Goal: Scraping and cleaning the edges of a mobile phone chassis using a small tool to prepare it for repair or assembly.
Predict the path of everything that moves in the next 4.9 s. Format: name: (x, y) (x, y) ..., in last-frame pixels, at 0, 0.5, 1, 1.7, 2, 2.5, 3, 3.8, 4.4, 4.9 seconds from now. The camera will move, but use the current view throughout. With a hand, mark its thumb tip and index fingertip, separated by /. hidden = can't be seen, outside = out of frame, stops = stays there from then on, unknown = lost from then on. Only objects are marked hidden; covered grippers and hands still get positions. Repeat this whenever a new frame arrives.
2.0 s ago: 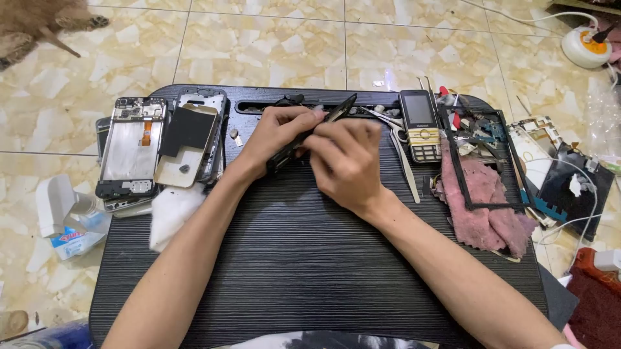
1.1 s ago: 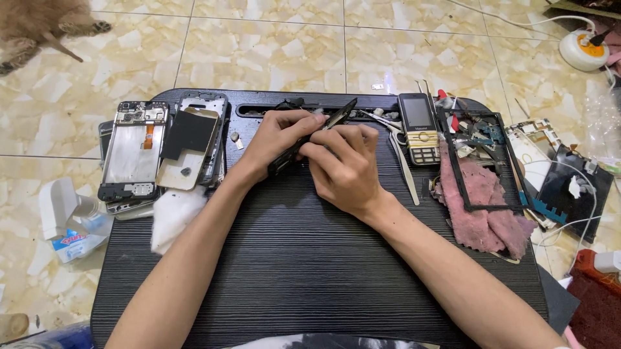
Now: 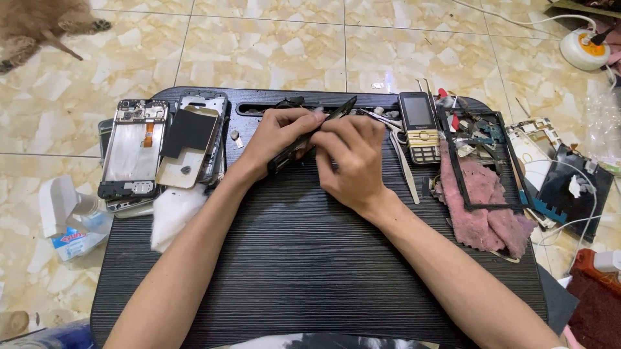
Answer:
right hand: (318, 136)/(311, 140) (325, 134)/(317, 136) (323, 131)/(315, 136) (321, 136)/(311, 139) (320, 135)/(312, 139) (319, 135)/(310, 141) (317, 136)/(306, 145) (316, 136)/(301, 145) (303, 144)/(294, 154) (305, 143)/(296, 153)

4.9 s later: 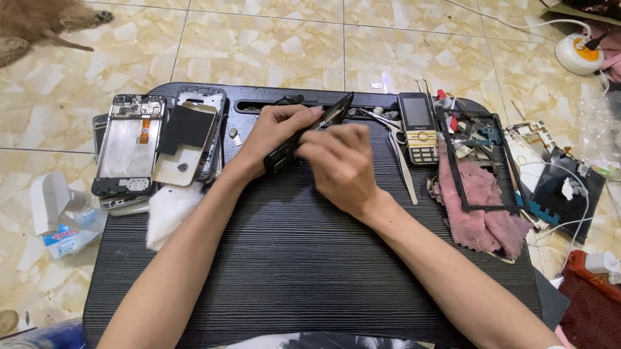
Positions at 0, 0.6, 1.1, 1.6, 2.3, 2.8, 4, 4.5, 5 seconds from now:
right hand: (306, 141)/(297, 151) (301, 144)/(295, 159) (301, 148)/(292, 163) (304, 142)/(299, 155) (305, 141)/(299, 154) (309, 135)/(303, 146) (306, 135)/(298, 146) (300, 144)/(294, 158) (303, 142)/(297, 156)

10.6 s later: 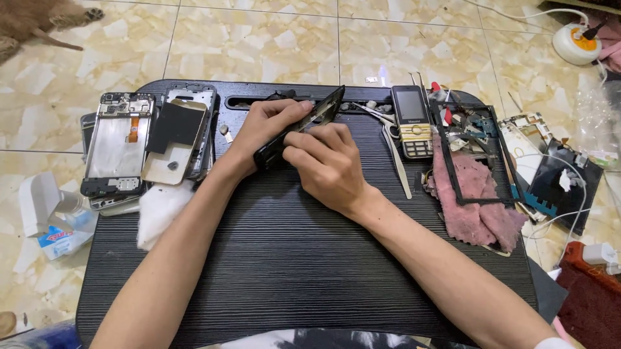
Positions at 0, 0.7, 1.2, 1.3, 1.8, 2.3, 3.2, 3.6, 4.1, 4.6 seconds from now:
left hand: (304, 105)/(301, 129) (304, 105)/(303, 130) (306, 107)/(308, 127) (308, 107)/(310, 127) (307, 109)/(311, 128) (307, 101)/(310, 122) (306, 117)/(316, 119) stops
right hand: (291, 143)/(283, 153) (284, 154)/(279, 167) (290, 148)/(283, 160) (301, 132)/(293, 145) (298, 139)/(291, 149) (309, 127)/(299, 131) (305, 131)/(328, 122) (303, 137)/(328, 129) stops

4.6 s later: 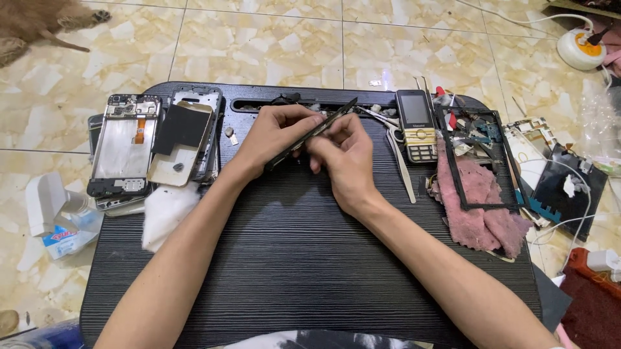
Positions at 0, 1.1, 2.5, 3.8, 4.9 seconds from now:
right hand: (309, 140)/(331, 133) (314, 137)/(344, 123) (309, 143)/(336, 136) (309, 144)/(333, 139) (327, 130)/(354, 124)

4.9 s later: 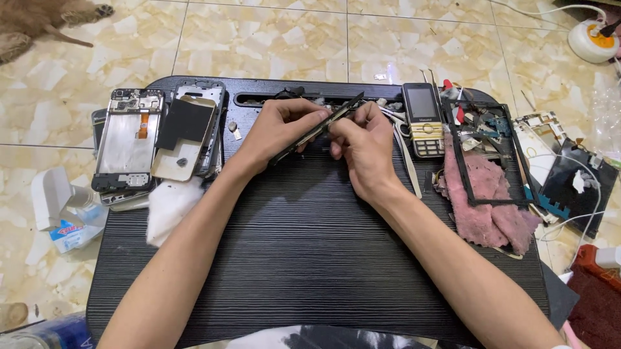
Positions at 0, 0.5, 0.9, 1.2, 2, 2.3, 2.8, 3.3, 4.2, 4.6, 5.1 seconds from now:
small thin scraping tool: (330, 128) (332, 124) (335, 120) hidden hidden hidden hidden (347, 115) hidden hidden hidden
left hand: (320, 118)/(328, 114) (321, 119)/(329, 116) (321, 119)/(329, 115) (322, 119)/(330, 116) (323, 120)/(330, 118) (323, 122)/(329, 120) (324, 122)/(330, 121) (315, 107)/(321, 108) (302, 112)/(312, 84) (310, 104)/(297, 73) (302, 98)/(281, 85)
right hand: (330, 126)/(358, 120) (333, 124)/(361, 118) (337, 121)/(365, 116) (331, 118)/(362, 116) (339, 119)/(368, 115) (339, 119)/(369, 116) (341, 122)/(367, 117) (347, 115)/(369, 110) (346, 119)/(355, 109) (345, 117)/(351, 108) (336, 118)/(338, 103)

